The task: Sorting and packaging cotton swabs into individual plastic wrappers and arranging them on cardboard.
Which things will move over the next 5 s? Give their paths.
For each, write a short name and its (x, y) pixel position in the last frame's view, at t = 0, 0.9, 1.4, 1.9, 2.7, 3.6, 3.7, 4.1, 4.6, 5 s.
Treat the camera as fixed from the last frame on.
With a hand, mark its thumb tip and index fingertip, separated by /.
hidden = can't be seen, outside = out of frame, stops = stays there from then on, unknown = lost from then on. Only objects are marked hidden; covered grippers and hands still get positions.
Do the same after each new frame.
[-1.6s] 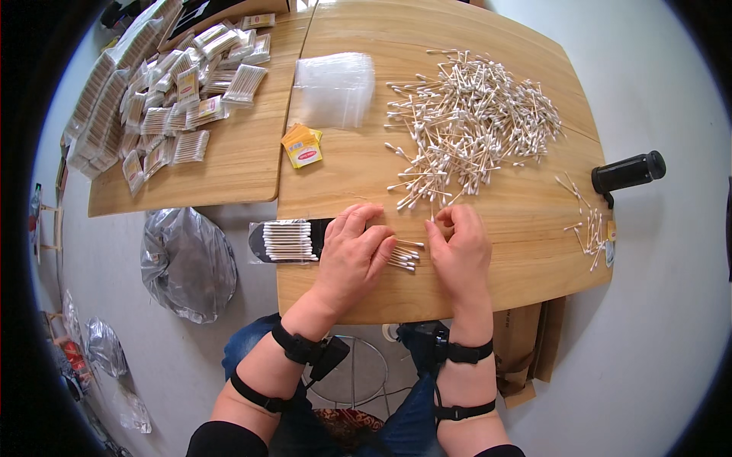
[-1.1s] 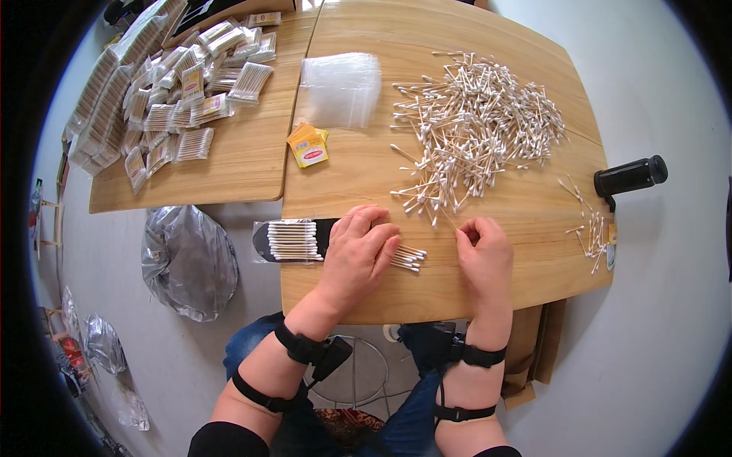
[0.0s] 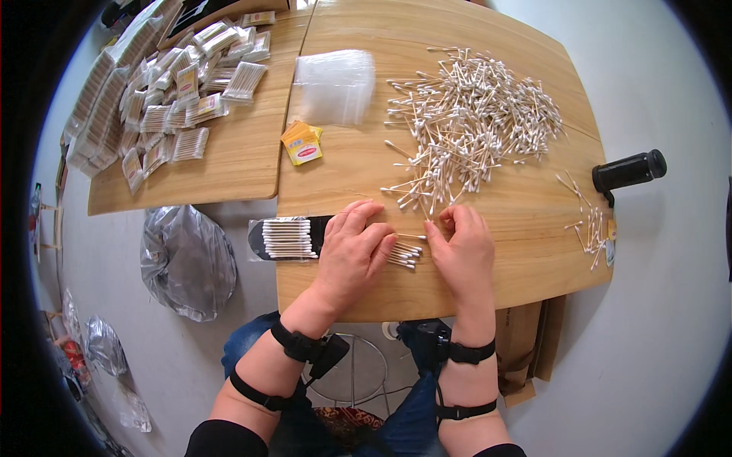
single cotton swab: hidden (433, 201) (400, 229) hidden hidden hidden hidden hidden hidden hidden
right hand: (433, 225)/(443, 222) (437, 221)/(445, 217) (426, 238)/(429, 230) (413, 219)/(417, 213) (421, 214)/(431, 214) (418, 229)/(419, 222) (413, 227)/(413, 220) (415, 227)/(418, 225) (425, 223)/(420, 216) (442, 225)/(434, 211)

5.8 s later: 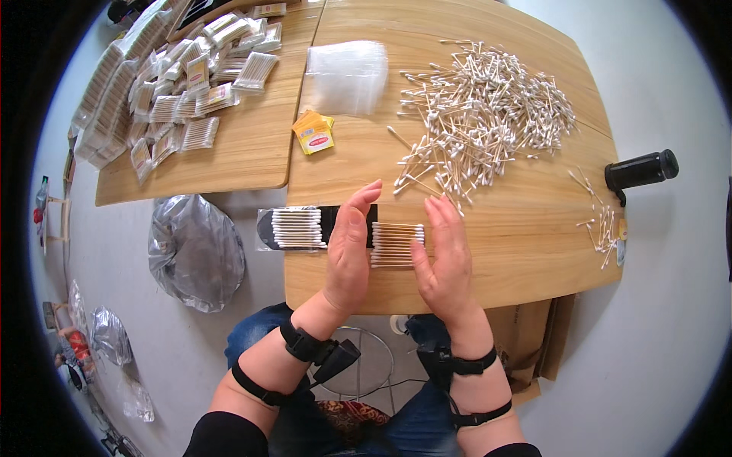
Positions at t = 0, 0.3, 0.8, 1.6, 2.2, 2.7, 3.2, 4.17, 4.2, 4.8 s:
row of cotton swabs: (398, 244) (400, 242) (377, 233) (342, 226) (337, 227) (320, 228) (313, 227) hidden hidden hidden
clear wrapper with cotton swabs: (293, 228) (293, 228) (304, 228) (312, 228) (304, 228) (307, 228) stops
yellow label card: (316, 137) (316, 137) (316, 137) (316, 137) (316, 137) (316, 137) (316, 137) (319, 138) (316, 139) (356, 199)
left hand: (351, 212)/(377, 190) (302, 194)/(320, 185) (290, 202)/(286, 205) (296, 201)/(295, 205) (270, 191)/(279, 205) (283, 194)/(284, 214) (279, 187)/(275, 201) (319, 151)/(316, 137) (315, 149)/(312, 135) (331, 206)/(334, 186)
right hand: (421, 239)/(437, 199) (401, 264)/(420, 213) (386, 253)/(396, 205) (342, 247)/(347, 200) (336, 257)/(370, 194) (315, 264)/(346, 200) (320, 247)/(345, 193) (371, 205)/(370, 195) (371, 205)/(370, 195) (370, 201)/(364, 199)

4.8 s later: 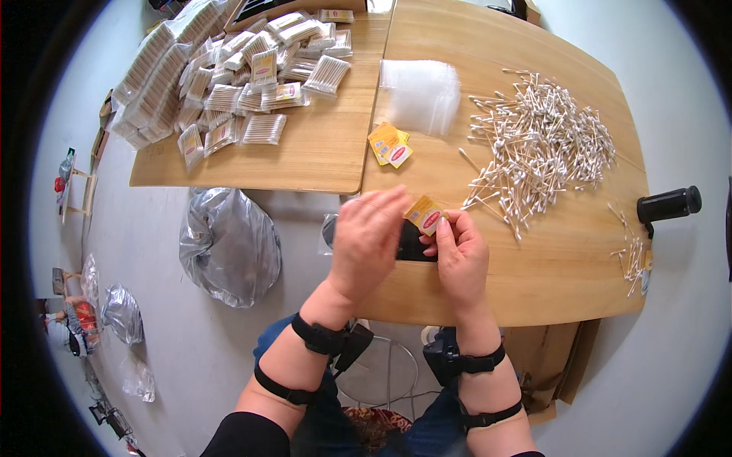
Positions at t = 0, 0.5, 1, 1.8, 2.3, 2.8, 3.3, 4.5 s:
clear wrapper with cotton swabs: (329, 234) (371, 239) (374, 239) (374, 239) (373, 239) (369, 238) stops
yellow label card: (426, 215) (409, 226) (408, 228) (392, 236) (382, 239) (382, 239) (379, 239) (369, 237)
left hand: (399, 219)/(405, 200) (373, 213)/(351, 210) (369, 211)/(356, 213) (368, 210)/(357, 214) (367, 209)/(357, 211) (349, 199)/(344, 205) stops
right hand: (436, 218)/(428, 215) (417, 226)/(420, 219) (418, 229)/(421, 221) (406, 236)/(408, 227) (394, 236)/(396, 227) (395, 237)/(403, 219) (389, 237)/(403, 229) (387, 239)/(402, 225)

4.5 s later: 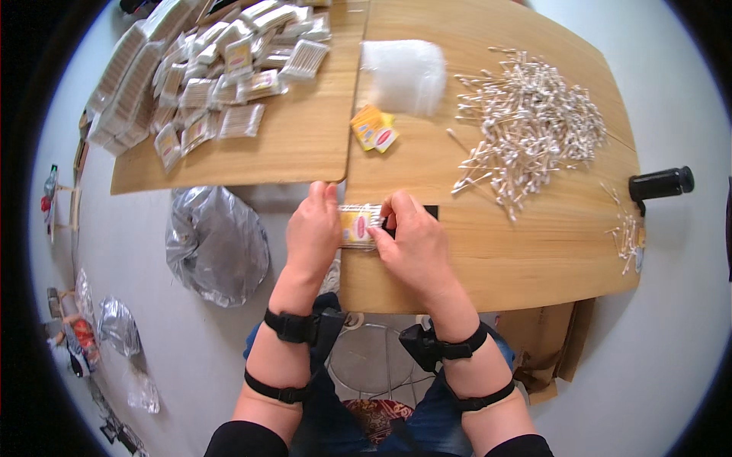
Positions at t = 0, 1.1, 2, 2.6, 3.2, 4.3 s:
row of cotton swabs: hidden (487, 223) (494, 245) (486, 239) (486, 239) (494, 231)
single cotton swab: hidden (455, 142) (455, 142) (440, 117) (375, 130) (375, 130)
left hand: (333, 188)/(326, 193) (446, 223)/(446, 217) (454, 238)/(453, 235) (443, 209)/(456, 182) (443, 224)/(458, 212) (445, 226)/(462, 211)
right hand: (375, 227)/(389, 212) (493, 230)/(497, 228) (486, 218)/(491, 215) (488, 213)/(489, 193) (471, 220)/(481, 214) (534, 211)/(531, 202)

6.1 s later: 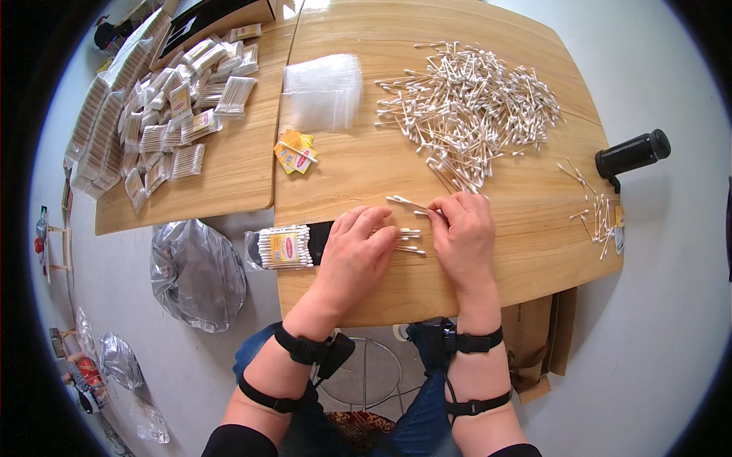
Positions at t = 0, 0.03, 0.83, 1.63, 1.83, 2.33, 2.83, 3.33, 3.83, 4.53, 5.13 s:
row of cotton swabs: (406, 240) (406, 240) (404, 232) (403, 230) (405, 233) (391, 235) (391, 235) (391, 235) (391, 235) (397, 237) (407, 239)
single cotton swab: (299, 152) (299, 152) (299, 152) (299, 152) (299, 152) (299, 152) (293, 152) (303, 166) (395, 204) hidden hidden
left hand: (393, 244)/(395, 231) (393, 246)/(396, 230) (395, 249)/(391, 204) (399, 241)/(390, 204) (399, 242)/(393, 214) (335, 189)/(328, 163) (313, 177)/(303, 167) (299, 177)/(293, 170) (368, 212)/(378, 202) (354, 208)/(375, 179) (407, 243)/(396, 197)
right hand: (434, 213)/(436, 210) (434, 213)/(436, 210) (436, 218)/(444, 212) (429, 229)/(433, 227) (430, 222)/(432, 219) (422, 214)/(415, 211) (425, 217)/(416, 215) (428, 220)/(416, 216) (439, 224)/(423, 215) (430, 208)/(415, 190) (467, 204)/(443, 185)

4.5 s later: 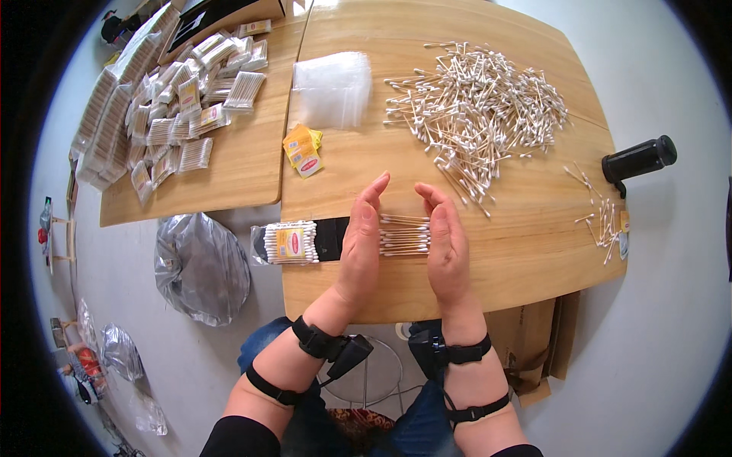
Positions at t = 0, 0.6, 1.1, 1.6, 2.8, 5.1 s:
row of cotton swabs: (404, 235) (414, 237) (420, 237) (421, 237) (416, 232) hidden
left hand: (362, 206)/(383, 177) (413, 242)/(404, 195) (426, 261)/(417, 206) (427, 262)/(420, 208) (409, 244)/(408, 202) unknown
right hand: (437, 208)/(423, 189) (475, 204)/(451, 185) (481, 204)/(457, 191) (479, 204)/(455, 194) (445, 230)/(439, 248) (445, 215)/(437, 223)

